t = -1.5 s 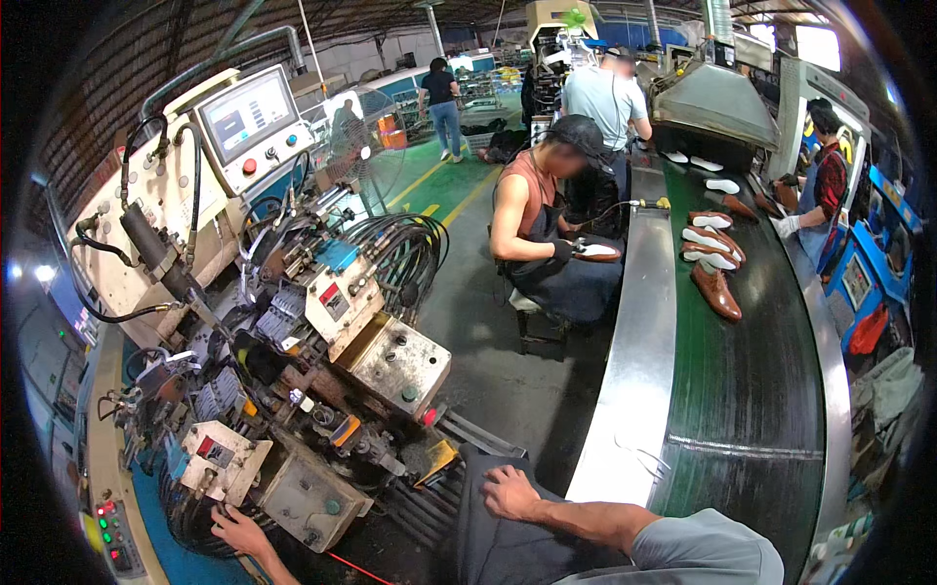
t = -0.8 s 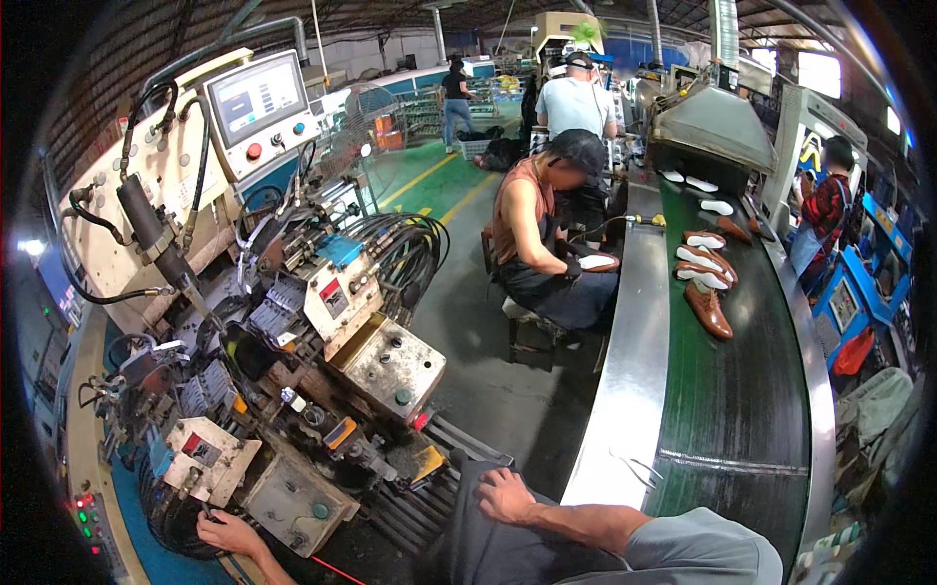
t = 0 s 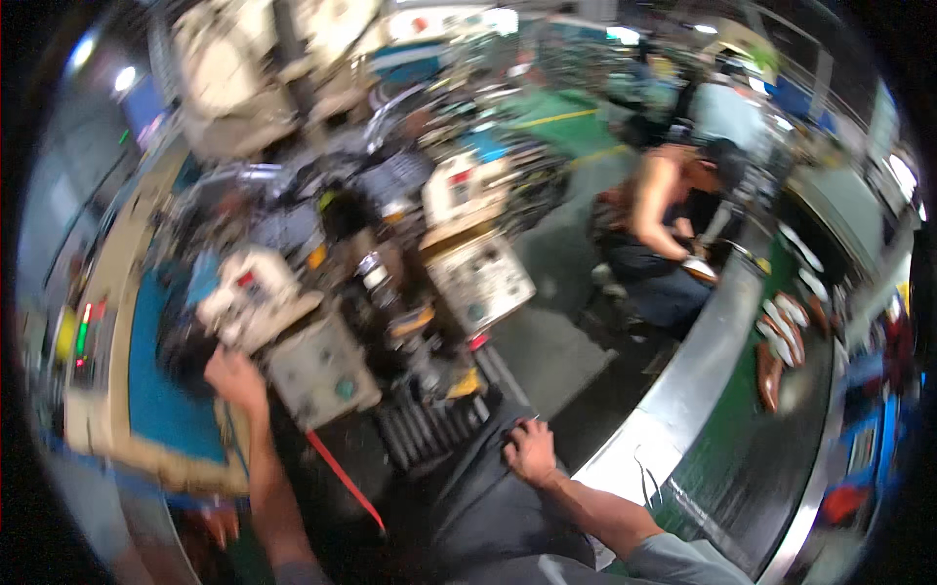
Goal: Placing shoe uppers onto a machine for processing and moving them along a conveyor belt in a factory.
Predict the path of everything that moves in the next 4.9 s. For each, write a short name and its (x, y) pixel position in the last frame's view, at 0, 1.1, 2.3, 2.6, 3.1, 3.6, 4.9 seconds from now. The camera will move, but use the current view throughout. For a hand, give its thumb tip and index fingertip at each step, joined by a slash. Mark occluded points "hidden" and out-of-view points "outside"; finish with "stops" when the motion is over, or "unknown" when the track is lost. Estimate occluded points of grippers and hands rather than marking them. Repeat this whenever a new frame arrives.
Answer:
left hand: (231, 355)/(220, 346) (243, 384)/(243, 390) unknown

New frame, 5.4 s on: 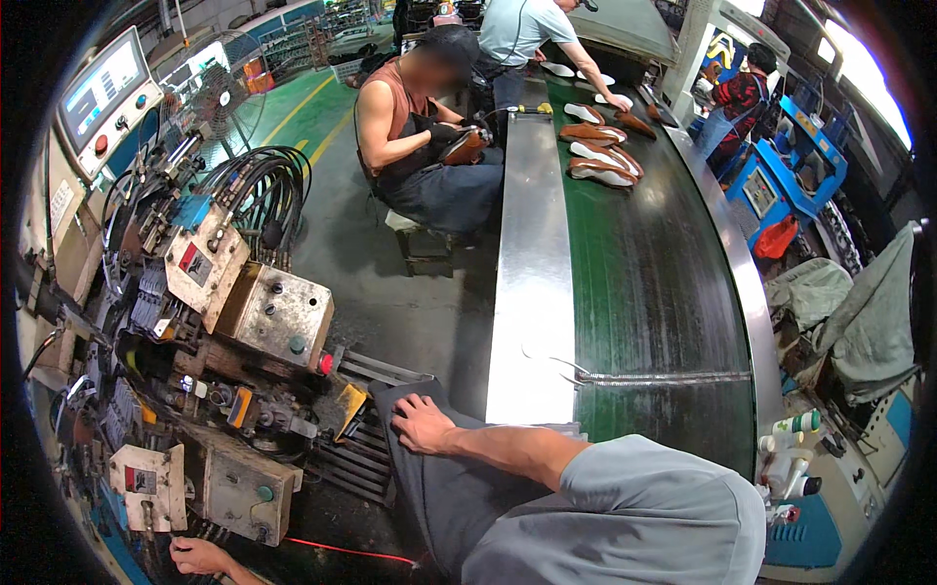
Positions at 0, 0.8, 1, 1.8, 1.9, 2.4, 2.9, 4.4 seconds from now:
right hand: (402, 438)/(398, 423) (404, 441)/(398, 427) (406, 436)/(400, 419) (358, 411)/(370, 415) (357, 414)/(367, 421) (383, 349)/(419, 358) (399, 293)/(421, 303) (429, 341)/(437, 348)

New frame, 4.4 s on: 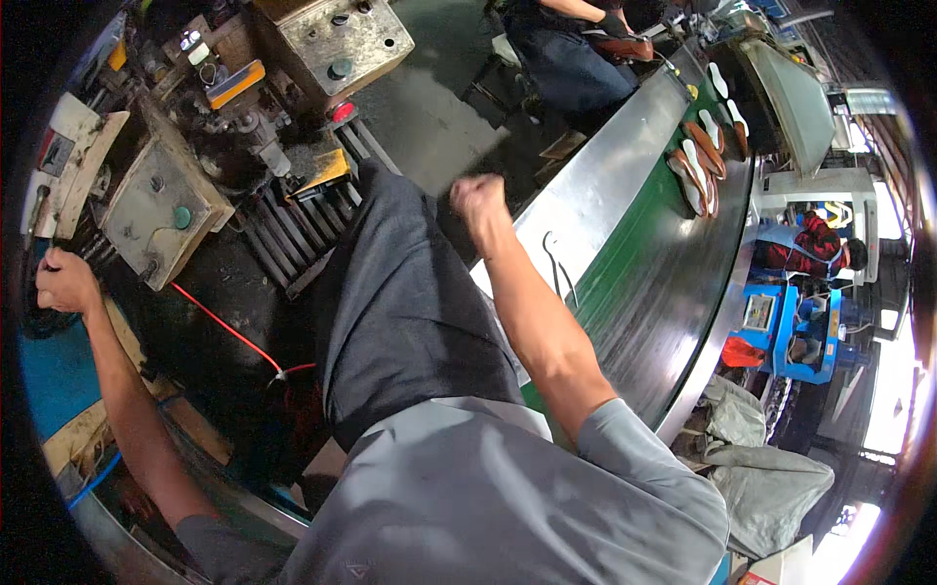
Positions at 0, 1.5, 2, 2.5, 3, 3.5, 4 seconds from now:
right hand: (464, 164)/(470, 176) (459, 180)/(466, 182) (612, 127)/(614, 133) (705, 141)/(712, 142) (466, 125)/(458, 137) (459, 151)/(454, 159) (800, 366)/(800, 366)

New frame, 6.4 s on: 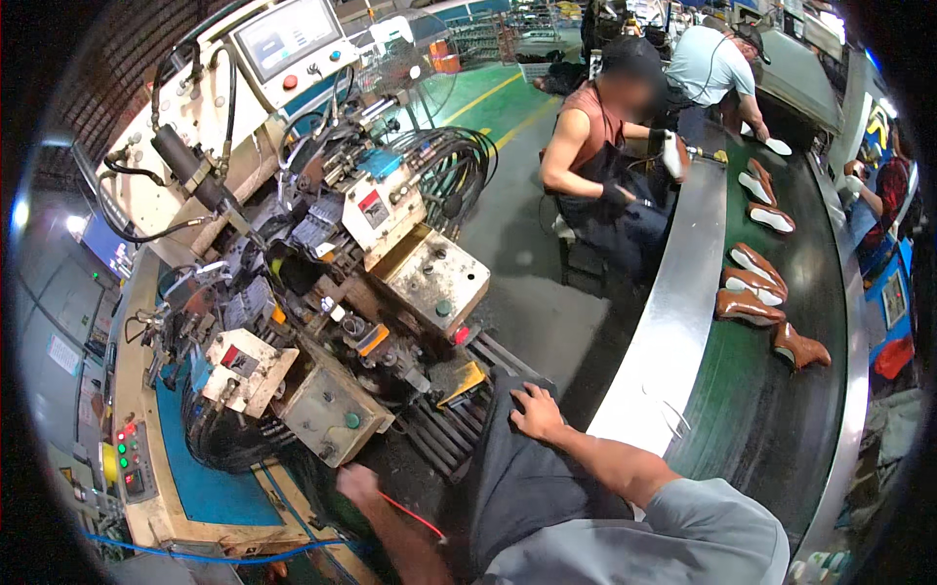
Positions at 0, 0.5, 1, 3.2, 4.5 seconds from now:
left hand: (361, 463)/(365, 469) (275, 445)/(282, 460) (259, 469)/(261, 485) (378, 468)/(377, 461) (247, 404)/(231, 396)
right hand: (528, 411)/(530, 388) (526, 410)/(528, 388) (528, 409)/(531, 387) (558, 372)/(529, 385) (732, 402)/(733, 400)

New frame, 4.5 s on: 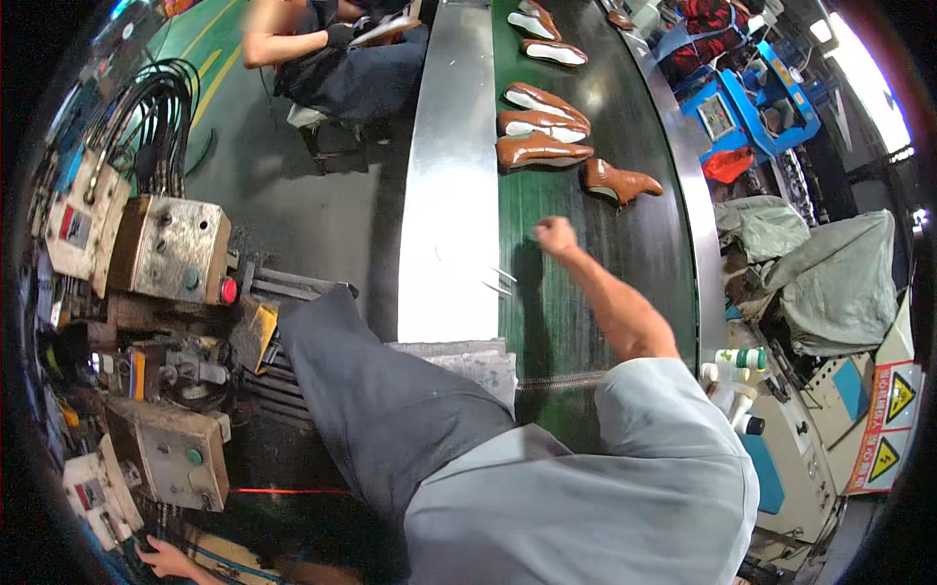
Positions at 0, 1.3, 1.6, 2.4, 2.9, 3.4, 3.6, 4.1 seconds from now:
brown leather shoe upper with white insole: (619, 183) (607, 268) (611, 288) (311, 426) (336, 407) (315, 391) (312, 389) (300, 406)
left hand: (143, 539)/(132, 545) (263, 402)/(247, 380) (340, 321)/(329, 294) (259, 377)/(252, 361) (289, 376)/(284, 349) (285, 359)/(274, 355) (272, 352)/(269, 343) (265, 367)/(269, 361)
right hand: (537, 228)/(537, 225) (601, 318)/(615, 284) (608, 315)/(614, 297) (357, 424)/(340, 367) (332, 396)/(312, 332) (394, 435)/(338, 409) (400, 421)/(343, 407) (386, 420)/(337, 419)

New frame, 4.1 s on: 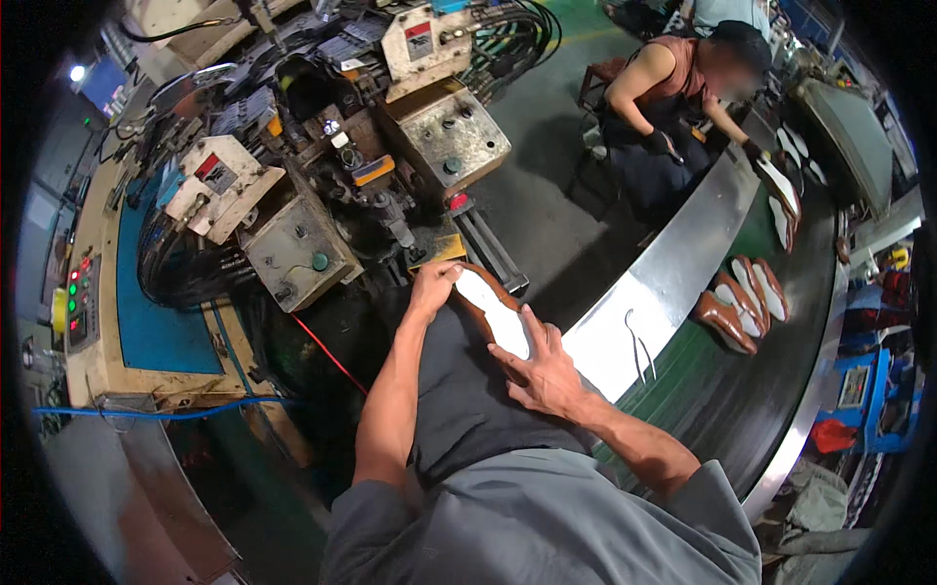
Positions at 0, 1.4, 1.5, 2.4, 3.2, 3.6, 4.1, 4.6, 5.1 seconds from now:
brown leather shoe upper with white insole: (493, 313) (339, 132) (340, 132) (342, 133) (308, 91) (305, 84) (313, 96) stops
brown leather shoe upper with white insole: (725, 323) (725, 323) (725, 323) (725, 323) (725, 323) (725, 323) (725, 323) (725, 323) (705, 363)
left hand: (459, 269)/(464, 269) (351, 239)/(353, 229) (320, 188)/(320, 183) (347, 108)/(313, 89) (410, 297)/(397, 290) (411, 296)/(401, 289) (401, 293)/(396, 293) (398, 288)/(390, 283) (419, 286)/(415, 266)
right hand: (515, 382)/(492, 347) (347, 201)/(334, 151) (349, 206)/(334, 157) (350, 204)/(329, 158) (311, 148)/(298, 104) (301, 136)/(294, 95) (510, 292)/(509, 265) (717, 429)/(745, 414) (696, 375)/(725, 362)

